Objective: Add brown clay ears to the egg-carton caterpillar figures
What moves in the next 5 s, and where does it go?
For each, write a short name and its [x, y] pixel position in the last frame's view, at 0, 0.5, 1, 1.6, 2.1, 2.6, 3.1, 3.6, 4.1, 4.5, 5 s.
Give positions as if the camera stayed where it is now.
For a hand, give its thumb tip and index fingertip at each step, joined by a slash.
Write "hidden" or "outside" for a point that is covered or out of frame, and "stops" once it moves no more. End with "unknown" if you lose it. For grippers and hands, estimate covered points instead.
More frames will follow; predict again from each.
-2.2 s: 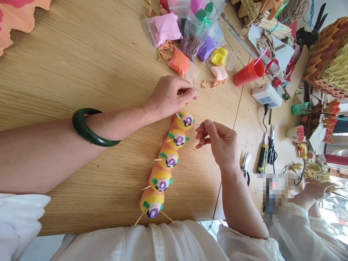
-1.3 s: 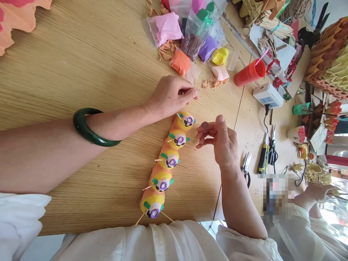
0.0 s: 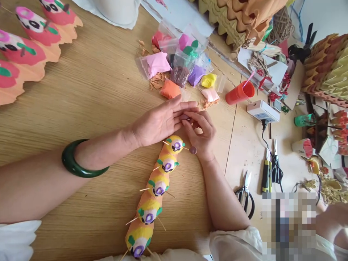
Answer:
left hand: [188, 98]/[196, 105] [191, 117]/[188, 123] [189, 117]/[188, 119] [182, 112]/[188, 110] [185, 113]/[190, 112] [189, 114]/[189, 116] [185, 113]/[189, 110] [190, 114]/[189, 109] [193, 113]/[185, 114] [180, 113]/[189, 108] [186, 115]/[189, 115]
right hand: [183, 120]/[183, 114] [186, 121]/[186, 118] [189, 120]/[189, 119] [196, 117]/[194, 114] [202, 115]/[198, 114] [201, 115]/[199, 115] [214, 111]/[208, 120] [206, 114]/[206, 114] [208, 113]/[205, 117] [203, 114]/[205, 108] [202, 115]/[203, 111]

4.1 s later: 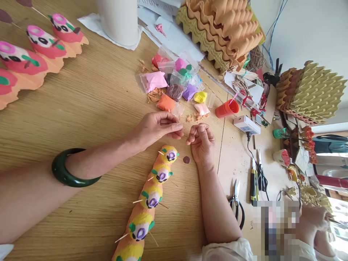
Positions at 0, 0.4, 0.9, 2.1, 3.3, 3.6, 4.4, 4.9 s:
brown clay ear: hidden [196, 126] [194, 126] hidden hidden hidden hidden [182, 131]
left hand: [187, 125]/[180, 125] [175, 125]/[183, 121] [180, 127]/[183, 127] [185, 129]/[178, 138] [185, 130]/[179, 136] [186, 129]/[175, 139] stops
right hand: [200, 126]/[197, 129] [196, 127]/[198, 121] [195, 127]/[196, 124] [183, 132]/[181, 125] [184, 132]/[182, 126] [182, 134]/[182, 130] [184, 132]/[183, 130] [184, 132]/[183, 130]

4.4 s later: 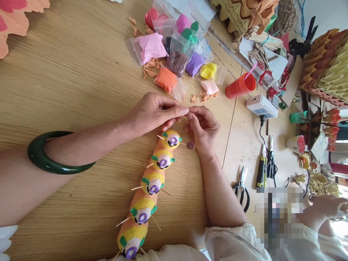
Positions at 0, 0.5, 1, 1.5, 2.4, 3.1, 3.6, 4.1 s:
left hand: [190, 110]/[180, 122] [189, 108]/[178, 122] [187, 112]/[179, 123] [188, 114]/[183, 120] [189, 99]/[185, 116] [186, 111]/[186, 114] [186, 109]/[182, 116] [188, 111]/[181, 118]
right hand: [188, 113]/[187, 111] [189, 113]/[187, 112] [187, 114]/[186, 111] [192, 113]/[188, 108] [192, 112]/[189, 103] [188, 113]/[190, 110] [188, 112]/[188, 113] [190, 111]/[189, 113]

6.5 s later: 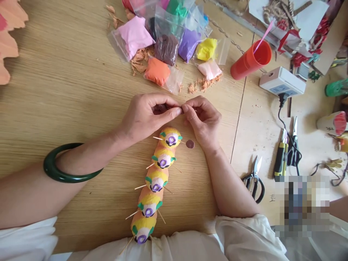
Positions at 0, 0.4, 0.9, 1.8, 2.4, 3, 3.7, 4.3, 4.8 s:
lump of brown clay: [159, 109] [161, 110] [159, 107] [159, 107] [156, 102] [155, 103] [154, 104] [158, 107] [161, 109]
left hand: [183, 110]/[181, 114] [185, 111]/[181, 114] [187, 106]/[178, 112] [184, 105]/[176, 112] [181, 100]/[177, 106] [181, 102]/[179, 103] [182, 101]/[178, 107] [182, 107]/[177, 115] [185, 110]/[180, 112]
right hand: [183, 105]/[184, 111] [181, 105]/[182, 107] [188, 101]/[184, 106] [186, 103]/[182, 105] [181, 106]/[181, 111] [177, 109]/[178, 115] [186, 102]/[182, 111] [190, 98]/[186, 106] [186, 102]/[185, 110]

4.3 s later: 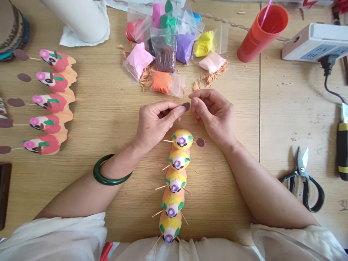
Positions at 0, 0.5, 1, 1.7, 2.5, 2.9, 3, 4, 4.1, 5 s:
left hand: [187, 108]/[184, 117] [190, 110]/[187, 113] [187, 106]/[184, 111] [183, 100]/[182, 107] [186, 103]/[183, 107] [184, 103]/[182, 115] [186, 103]/[184, 112] [186, 104]/[184, 111] [186, 104]/[183, 110] [188, 106]/[185, 112]
right hand: [190, 97]/[190, 105] [186, 101]/[190, 110] [186, 100]/[188, 108] [179, 109]/[185, 115] [186, 102]/[188, 111] [187, 101]/[190, 110] [186, 101]/[190, 110] [187, 100]/[189, 108] [188, 99]/[189, 106] [187, 100]/[190, 109]

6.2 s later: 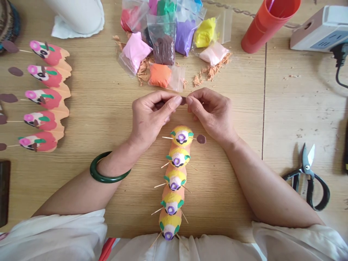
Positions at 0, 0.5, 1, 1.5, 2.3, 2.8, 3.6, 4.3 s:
brown clay ear: [183, 101] [161, 106] [156, 137] [162, 136] [162, 137] [162, 137] [161, 137] [158, 135]
lump of brown clay: [159, 105] [153, 117] [146, 130] [138, 145] [141, 146] hidden hidden [149, 137]
left hand: [184, 96]/[180, 104] [167, 102]/[156, 114] [155, 135]/[152, 141] [159, 135]/[160, 137] [160, 135]/[162, 138] unknown
right hand: [183, 95]/[187, 106] [185, 93]/[187, 105] [185, 94]/[186, 106] [187, 95]/[186, 107] [185, 95]/[185, 107] [186, 95]/[186, 108] [184, 95]/[185, 107] [192, 85]/[191, 101]

